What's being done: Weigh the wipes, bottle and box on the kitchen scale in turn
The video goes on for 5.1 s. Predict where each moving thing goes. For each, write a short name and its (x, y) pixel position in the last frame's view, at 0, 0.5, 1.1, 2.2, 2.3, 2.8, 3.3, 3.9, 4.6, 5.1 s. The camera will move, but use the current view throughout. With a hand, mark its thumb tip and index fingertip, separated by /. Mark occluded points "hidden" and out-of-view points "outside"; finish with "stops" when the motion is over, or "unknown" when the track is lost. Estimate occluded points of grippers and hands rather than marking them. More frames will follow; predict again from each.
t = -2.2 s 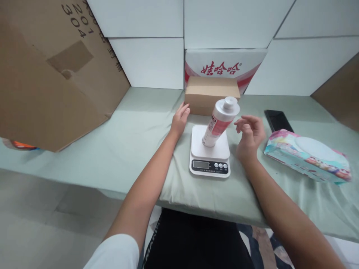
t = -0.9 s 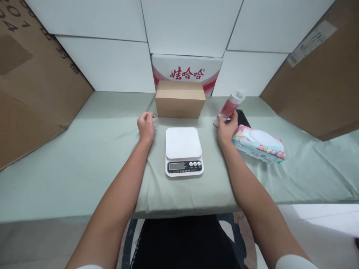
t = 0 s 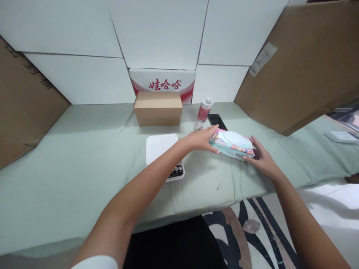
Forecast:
colorful pack of wet wipes: (232, 144) (214, 138) (162, 144) (163, 144) (163, 144) (163, 144) (162, 144) (163, 145) (236, 141) (227, 143)
left hand: (218, 154)/(219, 127) (197, 151)/(198, 120) (150, 161)/(143, 133) (122, 147)/(107, 155) (122, 147)/(107, 155) (126, 146)/(109, 156) (145, 165)/(140, 133) (154, 162)/(146, 131) (220, 145)/(225, 123) (149, 120)/(146, 120)
right hand: (241, 155)/(250, 135) (221, 153)/(231, 126) (173, 156)/(178, 128) (200, 132)/(211, 143) (199, 132)/(211, 143) (197, 131)/(209, 143) unknown

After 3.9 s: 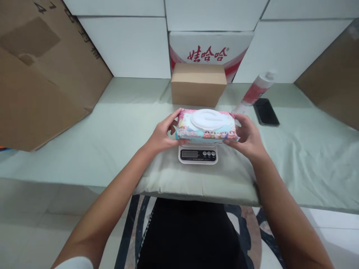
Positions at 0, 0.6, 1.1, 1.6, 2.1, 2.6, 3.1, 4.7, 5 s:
colorful pack of wet wipes: (206, 126) (301, 135) (294, 136) stops
small plain brown cardboard box: (198, 84) (198, 84) (198, 84) (199, 84) (210, 84) (202, 111) stops
left hand: (190, 142)/(184, 108) (268, 138)/(282, 111) (187, 97)/(183, 97) (182, 102)/(176, 87) (175, 120)/(169, 98) (163, 143)/(160, 126) (165, 144)/(163, 127) (160, 140)/(159, 127) (164, 139)/(161, 124)
right hand: (222, 145)/(231, 118) (300, 154)/(320, 138) (291, 125)/(296, 113) (213, 103)/(227, 83) (227, 119)/(256, 86) (228, 143)/(247, 121) (231, 139)/(247, 121) (247, 131)/(247, 119) (235, 136)/(246, 113)

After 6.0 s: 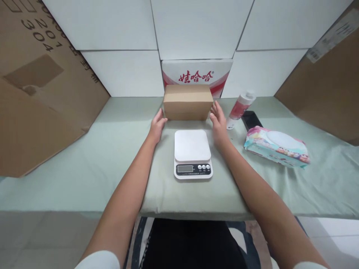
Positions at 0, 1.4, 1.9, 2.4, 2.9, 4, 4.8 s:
white bottle with pink label: (240, 109) (199, 127) (196, 127) (196, 127) (196, 127) (225, 109) (234, 108)
left hand: (167, 120)/(165, 106) (162, 116)/(158, 105) stops
right hand: (212, 114)/(214, 100) (194, 150)/(194, 132) (190, 150)/(189, 133) (242, 120)/(240, 122) (232, 123)/(232, 124) (213, 124)/(216, 117) unknown

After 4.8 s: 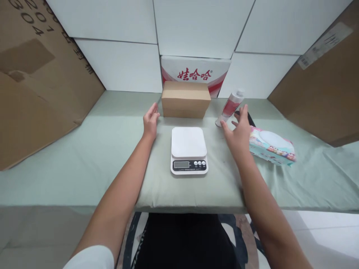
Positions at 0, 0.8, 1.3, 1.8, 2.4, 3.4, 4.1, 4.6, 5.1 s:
colorful pack of wet wipes: (271, 146) (269, 145) (203, 131) (190, 135) (189, 135) (189, 135) (189, 135) (219, 136) (269, 150)
left hand: (161, 112)/(157, 101) (252, 150)/(257, 123) (190, 150)/(186, 118) (180, 149)/(175, 122) (139, 120)/(148, 110) (163, 147)/(167, 118) (175, 151)/(170, 118) (202, 155)/(198, 115) (251, 152)/(257, 129)

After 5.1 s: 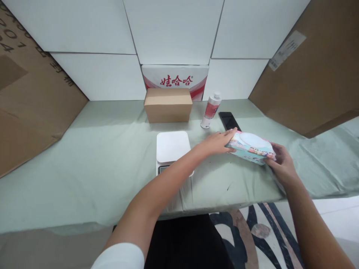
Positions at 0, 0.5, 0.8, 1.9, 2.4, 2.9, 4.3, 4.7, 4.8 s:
white bottle with pink label: (211, 110) (211, 110) (213, 109) (179, 127) (179, 127) (179, 127) (214, 112) (207, 111) (207, 111)
left hand: (234, 150)/(237, 129) (235, 241)/(226, 235) (218, 258)/(209, 250) (214, 250)/(209, 244) (215, 231)/(214, 232) unknown
right hand: (258, 157)/(266, 145) (219, 129)/(226, 114) (202, 117)/(209, 113) (202, 118)/(205, 125) (201, 127)/(208, 132) (194, 125)/(198, 133) (207, 121)/(216, 114) (194, 117)/(201, 104) (186, 112)/(192, 103)

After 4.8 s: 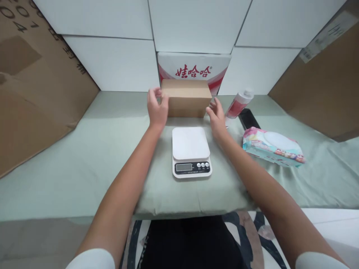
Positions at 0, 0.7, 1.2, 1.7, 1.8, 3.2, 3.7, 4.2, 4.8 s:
small plain brown cardboard box: (186, 98) (198, 110) (199, 123) (197, 124) (197, 124) (190, 112) (183, 99) stops
left hand: (167, 94)/(164, 89) (168, 138)/(158, 114) (167, 156)/(159, 134) (142, 117)/(143, 118) (148, 118)/(148, 122) (142, 119)/(148, 115) (157, 101)/(161, 101) unknown
right hand: (206, 107)/(212, 96) (216, 132)/(230, 107) (221, 147)/(236, 124) unknown

